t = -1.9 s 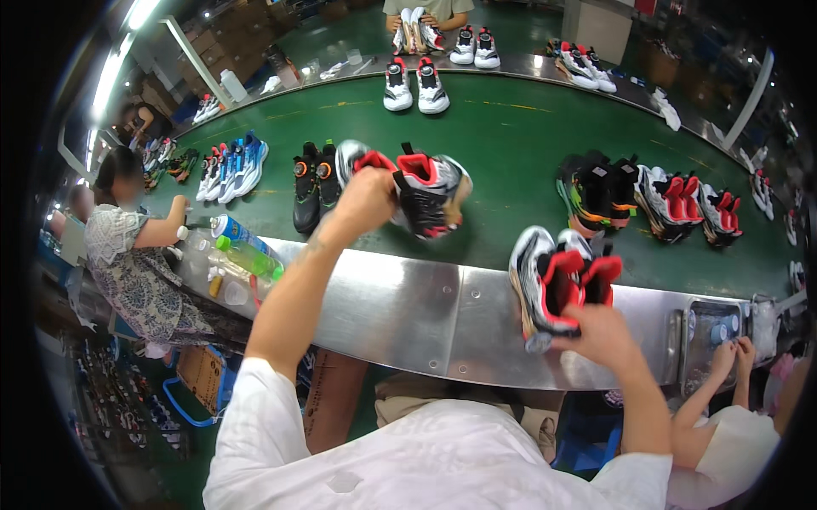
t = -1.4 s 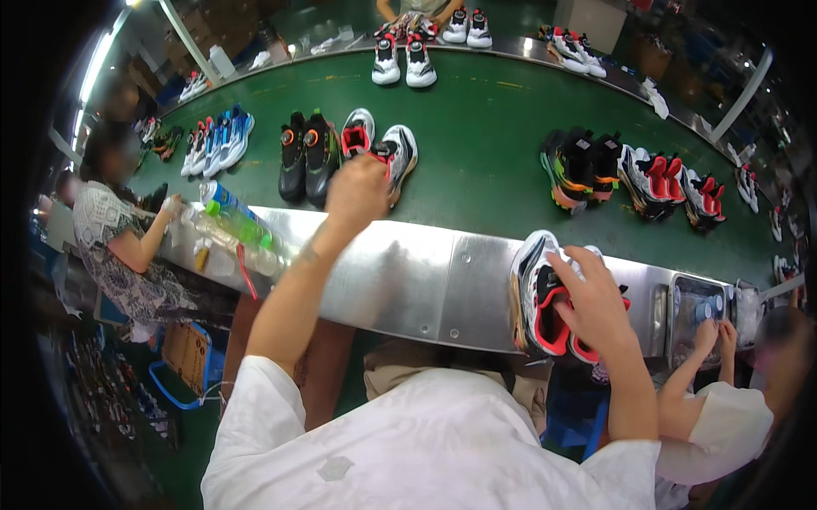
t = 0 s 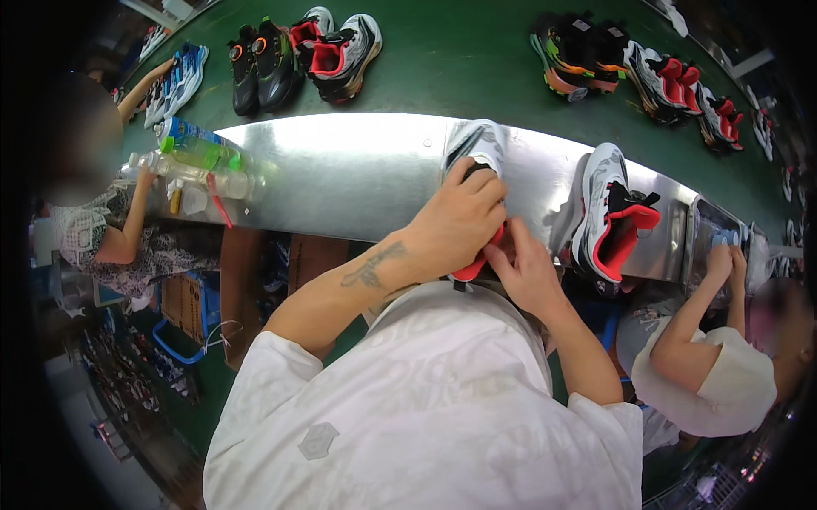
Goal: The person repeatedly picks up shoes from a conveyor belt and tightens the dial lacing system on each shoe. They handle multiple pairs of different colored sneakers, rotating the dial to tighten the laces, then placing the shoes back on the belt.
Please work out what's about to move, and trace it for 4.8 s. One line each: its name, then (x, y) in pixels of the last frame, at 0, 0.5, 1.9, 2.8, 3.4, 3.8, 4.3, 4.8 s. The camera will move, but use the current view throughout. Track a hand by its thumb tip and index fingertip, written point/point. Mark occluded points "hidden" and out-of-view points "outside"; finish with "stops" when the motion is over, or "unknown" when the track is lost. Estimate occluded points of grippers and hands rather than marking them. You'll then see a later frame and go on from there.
white, black and red sneaker: (474, 191) (468, 211) (473, 214) (476, 212) (476, 214) (481, 212) (480, 212) (363, 160)
left hand: (482, 227)/(487, 209) (456, 221)/(437, 178) (451, 230)/(453, 190) (452, 232)/(452, 192) (458, 236)/(458, 196) (454, 235)/(457, 192) (459, 233)/(459, 193) (346, 181)/(345, 154)
right hand: (491, 247)/(496, 238) (471, 224)/(478, 209) (462, 227)/(481, 211) (458, 230)/(487, 225) (469, 236)/(480, 216) (462, 226)/(494, 226) (462, 224)/(489, 225) (623, 213)/(619, 180)

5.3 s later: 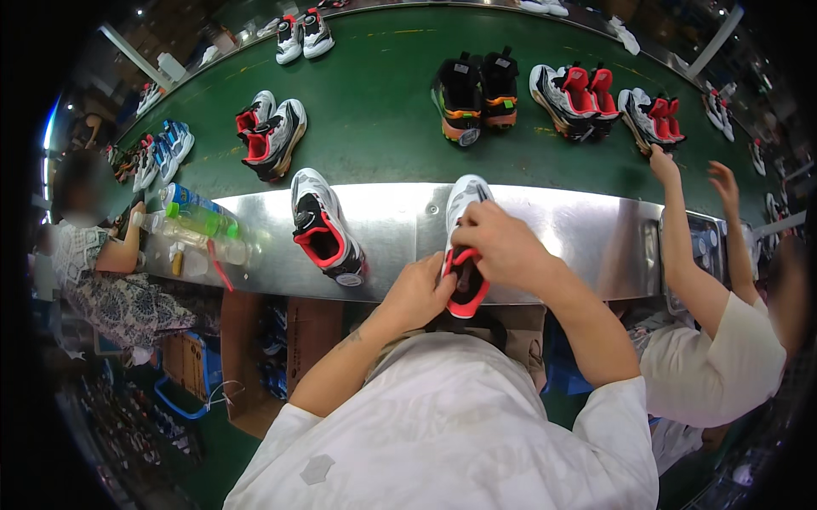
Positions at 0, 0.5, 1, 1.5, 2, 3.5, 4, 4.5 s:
white, black and red sneaker: (467, 245) (476, 251) (482, 255) (480, 271) (482, 270) (481, 270) (477, 268) (440, 242)
left hand: (452, 274)/(448, 266) (473, 272)/(499, 242) (479, 282)/(504, 260) (466, 286)/(468, 254) (471, 284)/(470, 257) (471, 285)/(467, 259) (433, 303)/(429, 262) (430, 325)/(423, 300)
right hand: (477, 258)/(461, 245) (480, 290)/(499, 244) (490, 302)/(498, 287) (483, 285)/(492, 276) (481, 287)/(494, 273) (476, 287)/(495, 274) (483, 316)/(499, 256) (450, 288)/(452, 234)

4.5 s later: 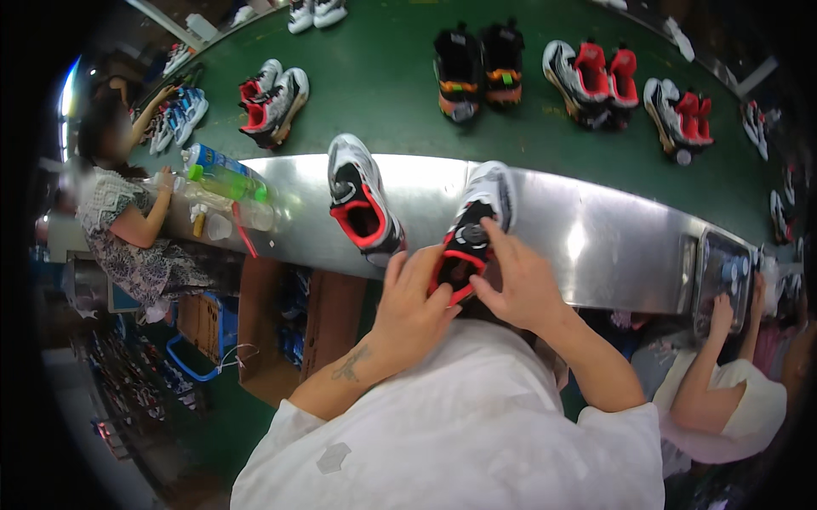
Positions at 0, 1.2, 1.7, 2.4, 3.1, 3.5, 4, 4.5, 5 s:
white, black and red sneaker: (363, 199) (350, 74) (362, 86) stops
white, black and red sneaker: (474, 229) (393, 75) (403, 95) stops
black sneaker with green and orange trim: (458, 74) (602, 254) (598, 248) (541, 233) (540, 240) (538, 241) (543, 243) (542, 248) (540, 258)
black sneaker with green and orange trim: (503, 66) (651, 245) (665, 259) stops
left hand: (453, 312)/(450, 287) (360, 118)/(360, 97) (460, 206)/(465, 168) (490, 260)/(508, 236) (527, 263)/(545, 218) (522, 251)/(518, 221) (523, 257)/(520, 225) (514, 275)/(520, 237) (512, 293)/(527, 240)
right hand: (478, 276)/(487, 221) (626, 319)/(623, 296) (583, 252)/(580, 234) (526, 270)/(515, 247) (586, 270)/(577, 245) (537, 258)/(550, 245) (542, 260)/(558, 246) (534, 269)/(557, 262) (534, 285)/(552, 276)

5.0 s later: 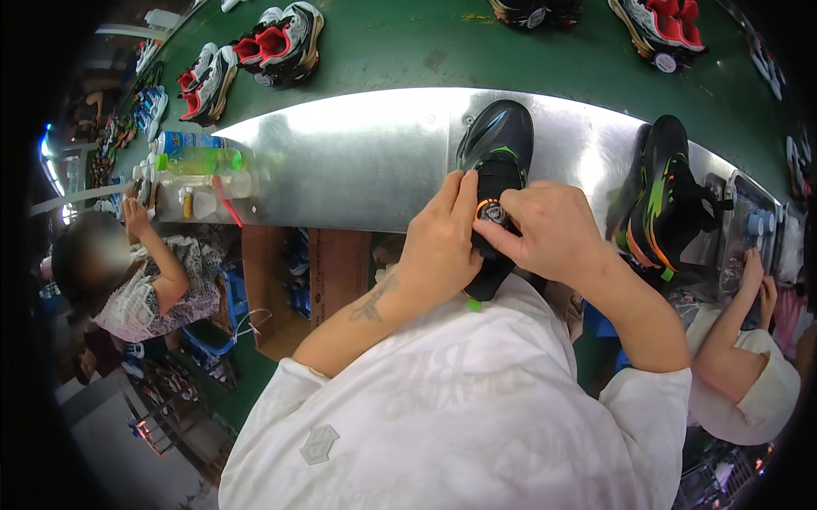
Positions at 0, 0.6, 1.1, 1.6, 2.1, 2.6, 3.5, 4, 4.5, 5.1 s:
black sneaker with green and orange trim: (494, 194) (495, 195) (499, 196) (391, 140) (365, 147) stops
black sneaker with green and orange trim: (664, 198) (664, 198) (664, 198) (658, 191) (529, 181) (535, 183) (533, 195) (545, 196) stops
left hand: (468, 239)/(473, 172) (469, 237)/(469, 172) (471, 233)/(471, 176) (361, 175)/(363, 124) (514, 214)/(506, 175) (533, 227)/(563, 196) (513, 217)/(512, 177) (522, 214)/(514, 179) (515, 221)/(514, 185) (509, 242)/(502, 181)
right hand: (487, 229)/(513, 216) (476, 229)/(507, 210) (480, 211)/(525, 218) (685, 191)/(682, 169) (529, 209)/(522, 201) (550, 234)/(565, 169) (523, 211)/(550, 198) (534, 216)/(548, 194) (532, 219)/(554, 207) (542, 242)/(564, 225)

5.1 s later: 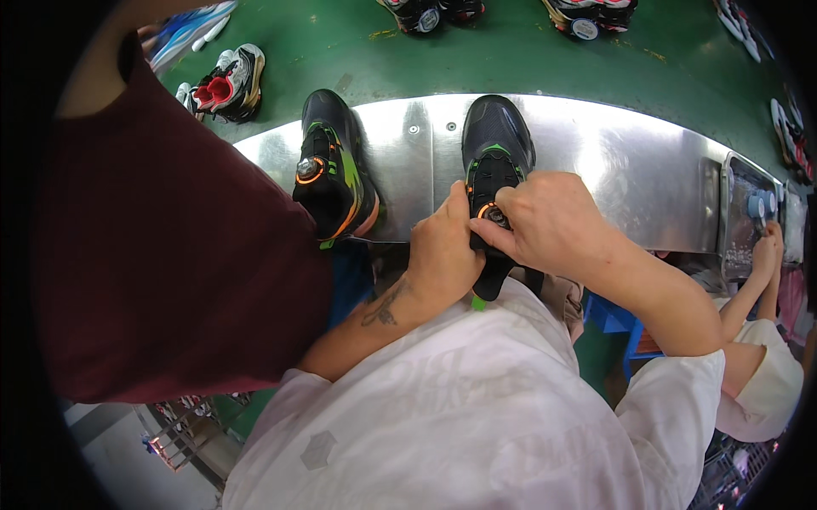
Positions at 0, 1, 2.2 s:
black sneaker with green and orange trim: (495, 191) (496, 191) (386, 155)
left hand: (474, 242)/(460, 183) (474, 238)/(462, 183) (378, 246)/(360, 202)
right hand: (500, 239)/(523, 220) (478, 224)/(520, 225) (430, 195)/(441, 164)

